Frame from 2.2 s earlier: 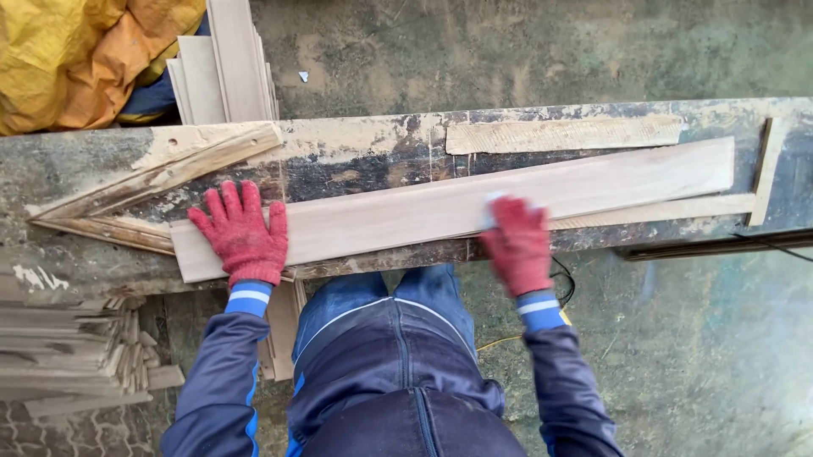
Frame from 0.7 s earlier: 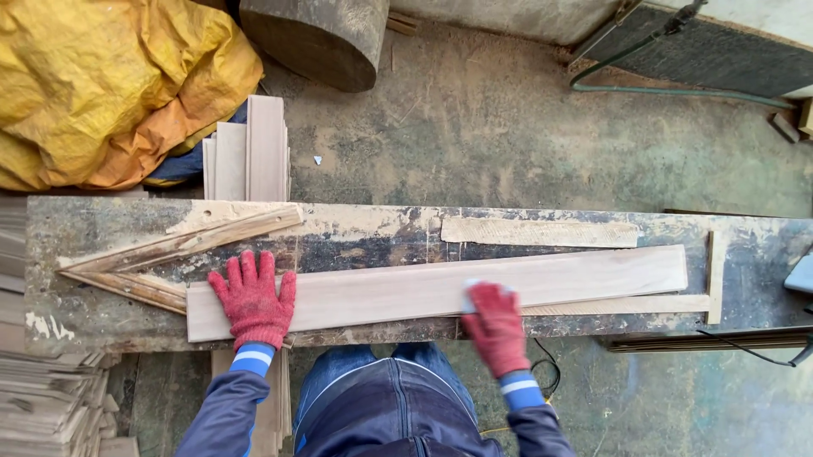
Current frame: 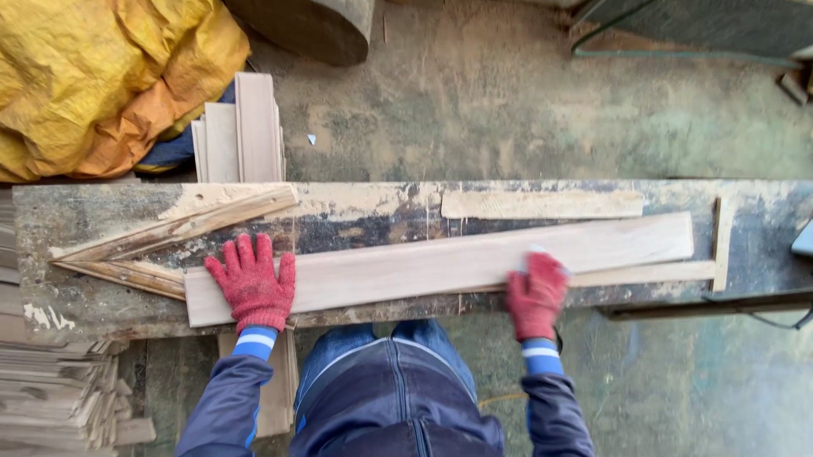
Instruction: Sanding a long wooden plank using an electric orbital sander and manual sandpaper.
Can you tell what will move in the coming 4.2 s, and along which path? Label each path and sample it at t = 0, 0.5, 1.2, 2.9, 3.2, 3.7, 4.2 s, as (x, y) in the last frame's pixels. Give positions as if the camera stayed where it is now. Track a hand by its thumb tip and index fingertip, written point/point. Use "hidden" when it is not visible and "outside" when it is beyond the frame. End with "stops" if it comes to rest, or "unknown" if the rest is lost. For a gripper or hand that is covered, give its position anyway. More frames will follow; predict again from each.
small pale blue sandpaper piece: (544, 261) (522, 252) (529, 241) (533, 231) (427, 294) (437, 311) (444, 303)
left hand: (291, 257)/(264, 238) (293, 263)/(264, 247) (293, 265)/(261, 250) (286, 310)/(256, 292) (280, 315)/(254, 299) (296, 299)/(268, 280) (297, 294)/(268, 276)
right hand: (503, 279)/(524, 256) (496, 274)/(507, 248) (504, 260)/(508, 236) (492, 238)/(524, 217) (415, 322)/(426, 290) (413, 343)/(431, 297) (419, 329)/(435, 288)

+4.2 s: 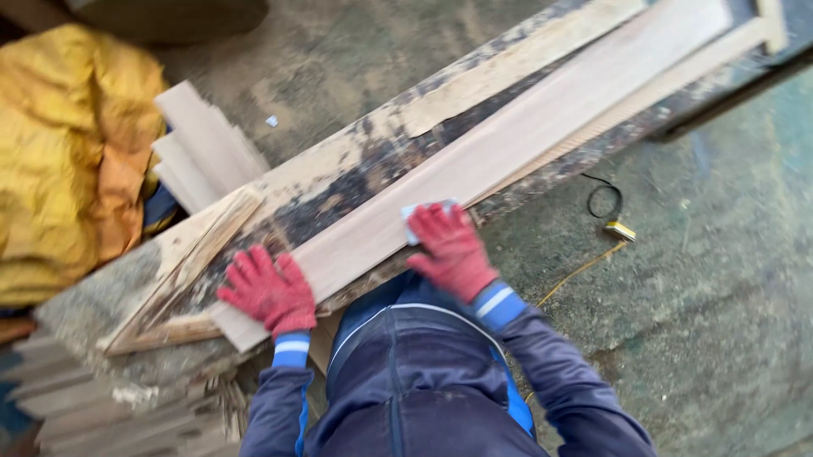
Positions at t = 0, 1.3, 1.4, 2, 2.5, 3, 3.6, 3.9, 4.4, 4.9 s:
small pale blue sandpaper piece: (428, 220) (430, 195) (466, 173) (472, 163) (478, 155) (477, 145) (474, 149) (440, 160) (425, 166) (432, 172)
left hand: (287, 253)/(256, 244) (264, 234)/(237, 237) (263, 224)/(238, 234) (270, 203)/(238, 219) stops
right hand: (410, 252)/(415, 207) (441, 236)/(414, 204) (472, 219)/(445, 185) (383, 195)/(358, 161) (453, 129)/(451, 84) (456, 114)/(455, 67) (453, 120)/(453, 76) (428, 129)/(417, 87) (415, 136)/(405, 98) (417, 146)/(410, 104)

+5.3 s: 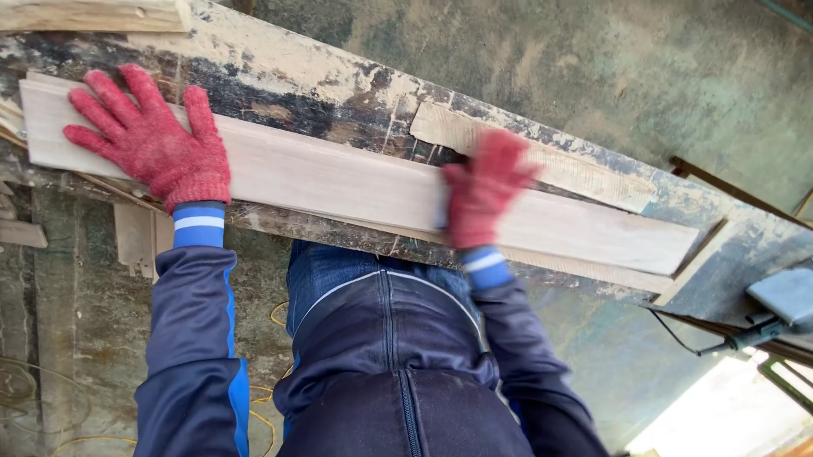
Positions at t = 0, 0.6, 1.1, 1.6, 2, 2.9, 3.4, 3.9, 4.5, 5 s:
small pale blue sandpaper piece: (446, 206) (423, 197) (478, 207) (538, 229) (429, 220) (388, 238) (131, 159) (324, 175) (424, 215) (501, 230)
long pale wooden plank: (381, 189) (381, 189) (381, 189) (381, 189) (381, 189) (457, 237) (430, 223) (432, 199) (430, 202) (407, 214)
left hand: (202, 87)/(132, 64) (205, 93)/(134, 70) (200, 98)/(129, 74) (200, 95)/(129, 69) (196, 94)/(123, 67) (129, 170)/(75, 126) (113, 165)/(74, 130) (103, 163)/(60, 144) (132, 173)/(78, 114) (302, 205)/(286, 163)
right hand: (446, 162)/(484, 134) (423, 149)/(457, 118) (477, 160)/(528, 140) (554, 187)/(604, 174) (427, 178)/(464, 147) (403, 202)/(454, 190) (125, 102)/(119, 40) (341, 129)/(392, 120) (448, 181)/(493, 179) (529, 197)/(570, 192)

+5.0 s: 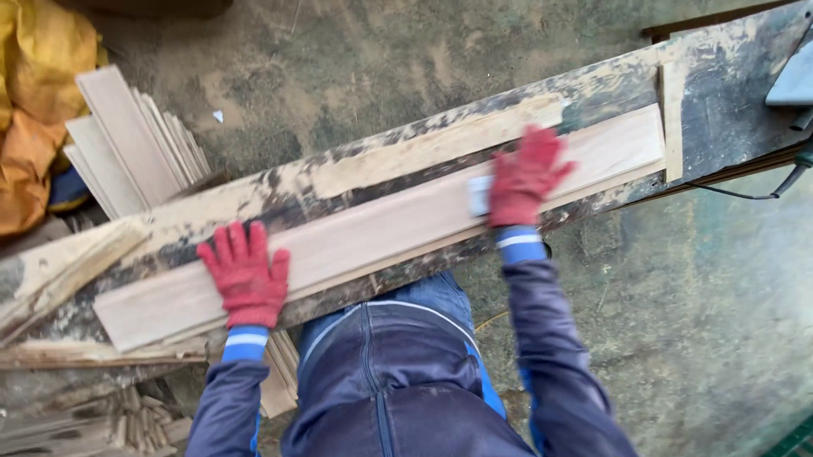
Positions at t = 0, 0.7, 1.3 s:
small pale blue sandpaper piece: (484, 196) (528, 201) (560, 201)
left hand: (286, 252)/(257, 223) (365, 230)/(339, 200) (391, 244)/(348, 207)
right hand: (491, 151)/(529, 124) (536, 160)/(572, 135) (554, 165)/(583, 131)

